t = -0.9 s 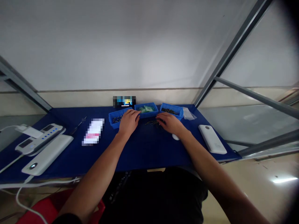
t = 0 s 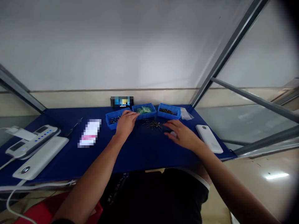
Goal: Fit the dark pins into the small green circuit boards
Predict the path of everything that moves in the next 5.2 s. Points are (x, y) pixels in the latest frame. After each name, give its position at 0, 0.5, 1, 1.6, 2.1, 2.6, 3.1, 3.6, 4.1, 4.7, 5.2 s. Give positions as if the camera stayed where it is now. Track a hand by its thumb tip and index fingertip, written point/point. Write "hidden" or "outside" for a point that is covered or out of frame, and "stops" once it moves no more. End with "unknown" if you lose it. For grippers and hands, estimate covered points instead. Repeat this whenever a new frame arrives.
blue plastic bin of dark pins: (169, 111) (169, 111) (169, 114) (170, 119) stops
small round white disc: (174, 134) (188, 119) hidden hidden (189, 123) stops
thin dark pin: hidden hidden hidden hidden hidden (151, 125) (147, 121) (146, 122) (147, 119) (149, 119) (147, 122)
left hand: (137, 117)/(142, 115) (137, 117)/(142, 115) (135, 118)/(142, 116) (135, 121)/(141, 119) (138, 120)/(141, 118) (149, 126)/(153, 121) (147, 124)/(150, 120) (145, 123)/(148, 121) (145, 124)/(149, 118) (144, 123)/(146, 122) (145, 124)/(145, 122)
right hand: (168, 133)/(163, 125) (188, 122)/(186, 116) (175, 119)/(170, 116) (179, 127)/(175, 122) (180, 137)/(177, 137) (158, 126)/(154, 122) (149, 122)/(149, 120) (147, 125)/(148, 124) (150, 120)/(150, 119) (150, 119)/(150, 117) (148, 125)/(149, 121)

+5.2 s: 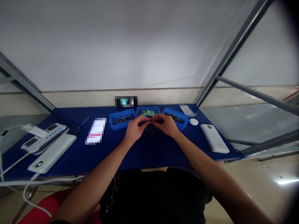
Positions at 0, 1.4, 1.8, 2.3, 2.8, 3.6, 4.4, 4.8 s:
thin dark pin: (151, 121) (151, 119) (152, 121) (163, 114) hidden hidden hidden hidden
left hand: (149, 122)/(149, 120) (149, 122)/(149, 118) (151, 123)/(145, 111) (149, 123)/(150, 120) (149, 123)/(150, 119) (150, 121)/(152, 118) (150, 123)/(147, 119) (149, 121)/(150, 118)
right hand: (152, 123)/(152, 120) (153, 121)/(152, 119) (153, 122)/(153, 120) (166, 116)/(163, 115) (156, 126)/(151, 125) (154, 123)/(151, 121) (154, 125)/(152, 121) (156, 121)/(153, 118)

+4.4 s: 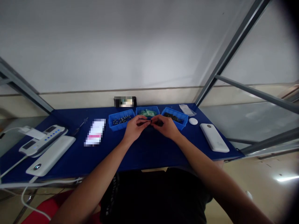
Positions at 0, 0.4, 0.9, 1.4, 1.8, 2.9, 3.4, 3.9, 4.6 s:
thin dark pin: (151, 122) (151, 118) (150, 121) (150, 122) (151, 119) (151, 121) (171, 110) hidden hidden
left hand: (150, 123)/(147, 119) (148, 121)/(150, 118) (149, 123)/(149, 119) (149, 123)/(146, 118) (149, 122)/(150, 118) (149, 121)/(146, 116) (150, 123)/(151, 121) (148, 121)/(149, 120) (150, 124)/(153, 120)
right hand: (153, 125)/(152, 121) (156, 122)/(153, 118) (152, 125)/(149, 122) (154, 123)/(152, 123) (155, 121)/(153, 118) (153, 123)/(153, 122) (172, 110)/(172, 111) (154, 128)/(148, 126) (155, 122)/(153, 119)

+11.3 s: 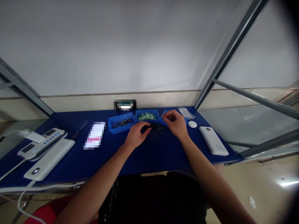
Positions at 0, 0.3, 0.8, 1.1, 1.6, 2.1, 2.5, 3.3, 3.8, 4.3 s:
thin dark pin: hidden hidden hidden hidden (153, 121) (150, 123) (149, 122) (150, 123) (151, 122) (148, 124)
left hand: (151, 128)/(151, 126) (150, 128)/(151, 125) (147, 126)/(149, 124) (147, 126)/(149, 124) (149, 126)/(148, 120) (149, 125)/(151, 123) (148, 124)/(150, 125) (148, 124)/(144, 115) (150, 127)/(151, 119) (147, 125)/(146, 121)
right hand: (164, 116)/(166, 117) (177, 113)/(179, 113) (153, 130)/(148, 127) (156, 128)/(150, 128) (156, 123)/(154, 120) (151, 126)/(152, 121) (151, 123)/(152, 120) (152, 126)/(149, 116) (154, 122)/(154, 120) (150, 127)/(149, 124)

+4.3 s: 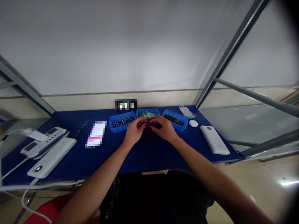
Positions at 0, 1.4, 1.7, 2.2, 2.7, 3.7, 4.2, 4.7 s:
thin dark pin: (148, 123) (150, 122) (149, 121) (149, 123) (151, 122) (151, 123) (166, 115) hidden
right hand: (151, 126)/(149, 123) (151, 127)/(151, 125) (153, 123)/(151, 120) (152, 126)/(150, 123) (154, 125)/(150, 118) (154, 123)/(152, 122) (167, 115)/(166, 113) (158, 127)/(157, 125)

